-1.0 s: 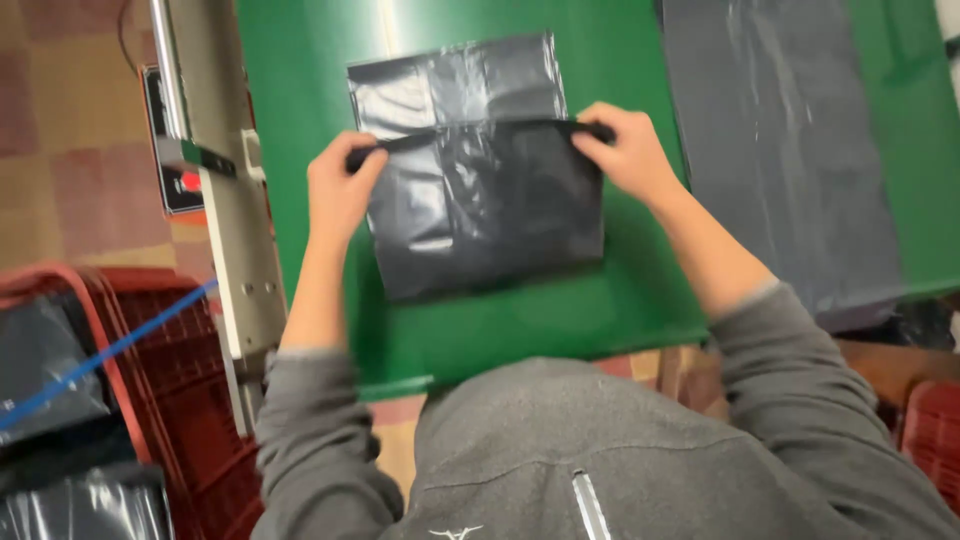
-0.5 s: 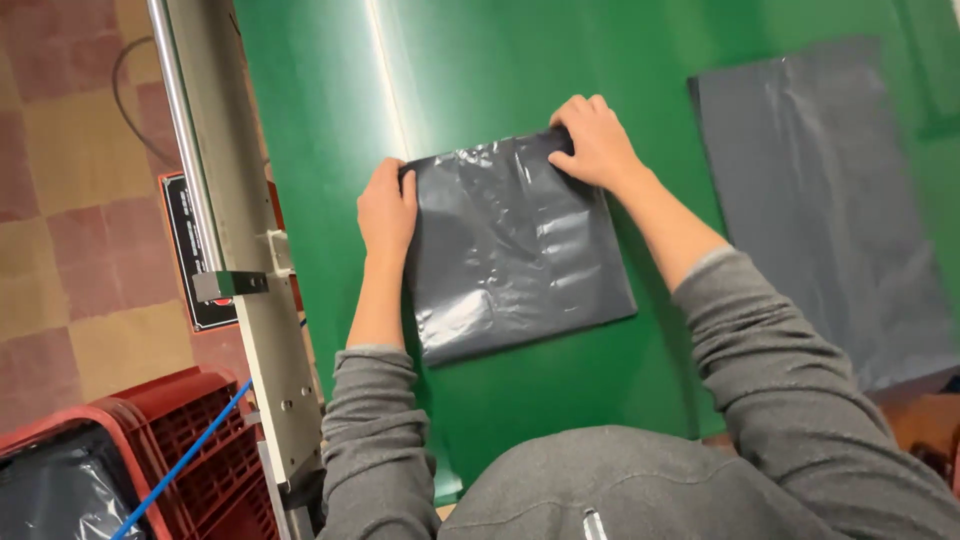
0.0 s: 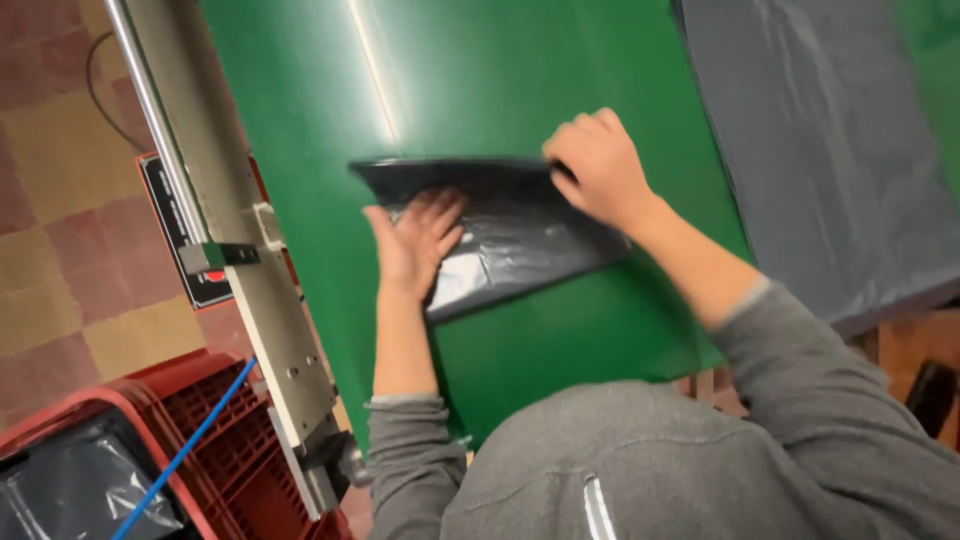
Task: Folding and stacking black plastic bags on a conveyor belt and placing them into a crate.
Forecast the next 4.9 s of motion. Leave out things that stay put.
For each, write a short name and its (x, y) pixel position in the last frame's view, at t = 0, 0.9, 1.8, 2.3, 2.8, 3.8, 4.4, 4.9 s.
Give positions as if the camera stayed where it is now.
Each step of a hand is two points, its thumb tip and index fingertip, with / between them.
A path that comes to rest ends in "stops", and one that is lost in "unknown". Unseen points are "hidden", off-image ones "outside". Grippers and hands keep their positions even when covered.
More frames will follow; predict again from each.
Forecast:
black plastic bag: (502, 233) (564, 284) (573, 291) (637, 318) stops
black plastic bag: (825, 150) (825, 150) (825, 150) (863, 241) (815, 246) (812, 222) (843, 288) (883, 304)
left hand: (374, 204)/(439, 190) (511, 359)/(506, 356) (643, 354)/(642, 326) (852, 440)/(883, 425) (782, 224)/(773, 216) (849, 243)/(832, 219) (729, 272)/(761, 260) (832, 380)/(848, 365)
right hand: (555, 170)/(553, 159) (550, 365)/(537, 340) (709, 420)/(692, 427) (885, 445)/(881, 413) outside (880, 134)/(883, 107) outside outside

